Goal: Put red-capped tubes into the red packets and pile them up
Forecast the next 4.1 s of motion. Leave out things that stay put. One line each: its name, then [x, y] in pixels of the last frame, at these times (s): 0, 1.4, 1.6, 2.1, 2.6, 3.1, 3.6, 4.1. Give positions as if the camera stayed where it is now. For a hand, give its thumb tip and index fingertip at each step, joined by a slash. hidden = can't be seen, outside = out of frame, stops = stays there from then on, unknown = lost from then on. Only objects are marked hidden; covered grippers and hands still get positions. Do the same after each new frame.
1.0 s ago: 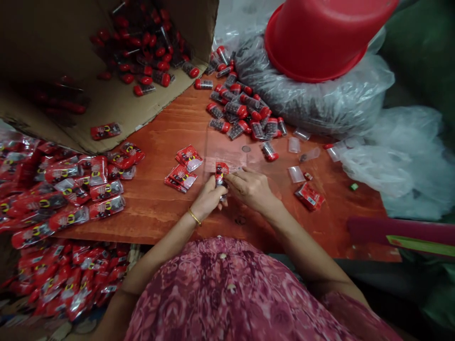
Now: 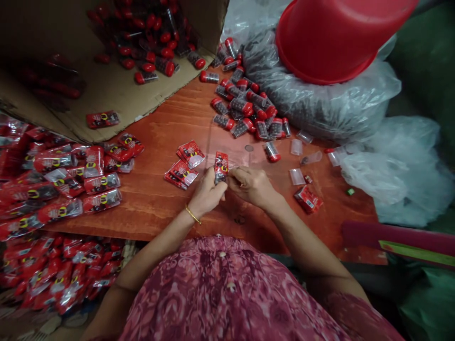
red printed packet: [221, 167] [218, 167] [219, 167] [215, 156] [223, 157] [225, 160] [214, 164] [203, 157]
red-capped tube: [221, 175] [217, 175] [217, 175] [213, 170] [218, 172] [222, 173] [217, 182] [231, 177]
left hand: [223, 185]/[222, 180] [218, 183]/[219, 182] [217, 183]/[218, 181] [213, 172]/[213, 170] [221, 180]/[221, 171] [224, 181]/[223, 184] [209, 148]/[208, 165] [204, 145]/[206, 155]
right hand: [230, 177]/[229, 182] [229, 176]/[227, 183] [231, 178]/[228, 184] [216, 201]/[216, 210] [221, 167]/[216, 164] [220, 174]/[218, 174] [214, 190]/[213, 190] [225, 184]/[221, 177]

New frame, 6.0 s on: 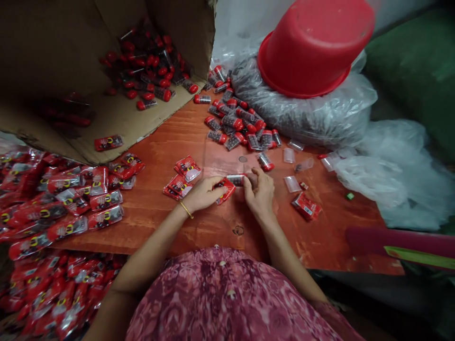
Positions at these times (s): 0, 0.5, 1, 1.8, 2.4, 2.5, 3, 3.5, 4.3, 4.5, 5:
red printed packet: [224, 190] [224, 185] [209, 181] [212, 182] [207, 178] [203, 176] [201, 182] [161, 192] [89, 210] stops
red-capped tube: [240, 180] [238, 176] [237, 177] [236, 193] [220, 184] [217, 183] [211, 186] hidden hidden hidden hidden
red printed packet: hidden hidden hidden hidden hidden hidden hidden [188, 170] [190, 171] [191, 171] [197, 168]
red-capped tube: [234, 141] [234, 141] [234, 141] [234, 141] [234, 141] [234, 141] [234, 141] [232, 142] [225, 163] stops
left hand: [228, 188]/[229, 192] [220, 187]/[214, 183] [210, 178]/[207, 185] [212, 179]/[209, 187] [217, 178]/[215, 180] [214, 176]/[212, 179] [215, 186]/[217, 187] unknown
right hand: [243, 180]/[246, 173] [237, 186]/[236, 190] [236, 178]/[241, 168] [234, 195]/[239, 192] [221, 189]/[220, 180] [222, 189]/[219, 178] [213, 194]/[209, 183] [227, 156]/[233, 143] [219, 171]/[224, 159] [221, 172]/[224, 161] [206, 171]/[202, 179]

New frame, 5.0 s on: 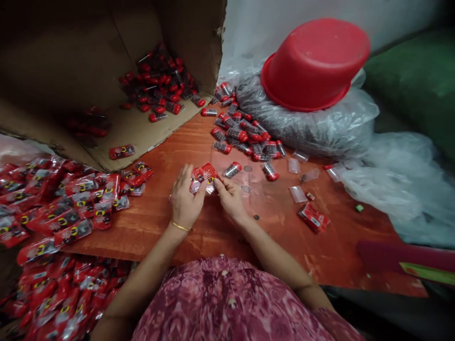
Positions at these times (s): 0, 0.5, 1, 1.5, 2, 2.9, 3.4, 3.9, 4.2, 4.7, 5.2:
red printed packet: [205, 176] [202, 181] [202, 180] [210, 186] [210, 187] [208, 180] [205, 179] [212, 175] [209, 179] [211, 181] [202, 183]
red-capped tube: [232, 170] [234, 174] [236, 176] [233, 202] [231, 204] [219, 195] [215, 197] [217, 192] [216, 190] hidden hidden
left hand: [206, 181]/[203, 173] [207, 177]/[204, 181] [203, 175]/[202, 181] [212, 182]/[211, 188] [211, 183]/[213, 188] [221, 185]/[222, 190] [220, 186]/[220, 187] [214, 185]/[220, 194] [220, 189]/[225, 191] [224, 188]/[224, 192] [215, 187]/[218, 192]

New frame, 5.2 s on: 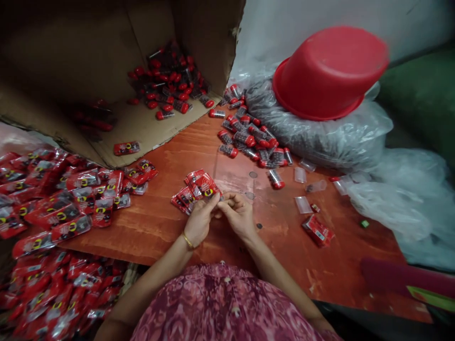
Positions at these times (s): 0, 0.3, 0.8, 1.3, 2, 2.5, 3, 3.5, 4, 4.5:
red printed packet: [207, 187] [168, 190] [127, 224] stops
red printed packet: hidden hidden [195, 182] [200, 181] [201, 182] [202, 182] [215, 186] [218, 191] [220, 193] [218, 196]
red-capped tube: [228, 151] [228, 151] [224, 165] [232, 175] stops
left hand: [222, 193]/[223, 197] [177, 192]/[183, 194] [175, 208]/[183, 211] [203, 184]/[203, 179] [201, 182]/[202, 182] [199, 179]/[198, 177] [215, 188]/[213, 191] [218, 192]/[214, 192] [218, 191]/[213, 195] [215, 194]/[211, 195]
right hand: [217, 202]/[221, 200] [207, 173]/[210, 169] [218, 179]/[218, 168] [232, 198]/[232, 188] [217, 192]/[213, 190] [215, 191]/[212, 188] [218, 188]/[218, 198] [221, 192]/[214, 198] [263, 206]/[256, 195] [238, 200]/[249, 194]

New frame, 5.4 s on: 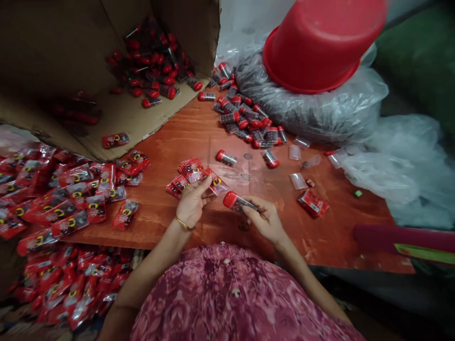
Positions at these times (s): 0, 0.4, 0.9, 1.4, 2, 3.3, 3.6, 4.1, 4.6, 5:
red printed packet: [215, 182] [216, 185] [217, 179] [209, 171] [166, 175] [110, 200] stops
red-capped tube: [240, 203] [235, 204] [231, 192] [223, 183] hidden hidden hidden hidden hidden hidden
red printed packet: hidden hidden hidden hidden [190, 167] [205, 166] [200, 176] [202, 175] [211, 179] [210, 178]
red-capped tube: [226, 158] [226, 158] [226, 158] [226, 158] [226, 158] [226, 158] [226, 158] [232, 173] [231, 197] [227, 197]
left hand: [214, 176]/[212, 180] [216, 178]/[215, 183] [228, 186]/[220, 181] [221, 176]/[220, 180] [173, 171]/[178, 177] [204, 173]/[202, 167] [209, 180]/[207, 182] [204, 174]/[202, 178] [215, 177]/[213, 183] [213, 176]/[211, 180]
right hand: [242, 207]/[234, 205] [238, 207]/[231, 205] [235, 195]/[229, 192] [223, 186]/[221, 185] [210, 166]/[213, 168] [211, 169]/[207, 176] [208, 180]/[212, 192] [235, 178]/[235, 169] [241, 197]/[231, 199] [238, 198]/[227, 197]

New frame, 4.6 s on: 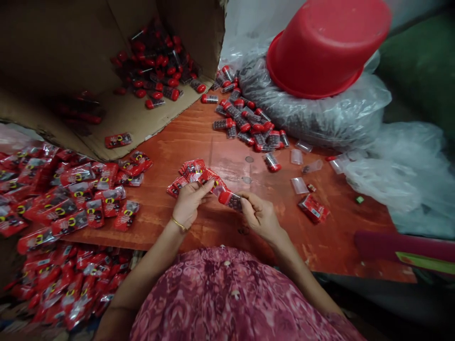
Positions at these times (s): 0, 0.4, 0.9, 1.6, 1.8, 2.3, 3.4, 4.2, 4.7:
red printed packet: [213, 182] [211, 181] [209, 181] [209, 183] [210, 177] [213, 174] [112, 191] [108, 200] [108, 200]
red-capped tube: [232, 200] [228, 200] [225, 200] [225, 193] [222, 189] [222, 183] hidden hidden hidden
bunch of red-capped tubes: [257, 137] [257, 137] [257, 137] [257, 137] [257, 137] [257, 137] [240, 123] [239, 157] [239, 162]
left hand: [217, 181]/[214, 186] [215, 179]/[212, 182] [214, 178]/[213, 182] [225, 187]/[219, 184] [226, 182]/[222, 185] [222, 178]/[225, 189] [123, 193]/[111, 184] [198, 173]/[198, 168] [198, 171]/[198, 170]
right hand: [242, 201]/[232, 202] [239, 201]/[228, 200] [235, 201]/[225, 198] [236, 192]/[227, 190] [233, 188]/[226, 188] [230, 181]/[228, 182] [235, 129]/[243, 118] [236, 176]/[237, 164] [212, 178]/[209, 175]

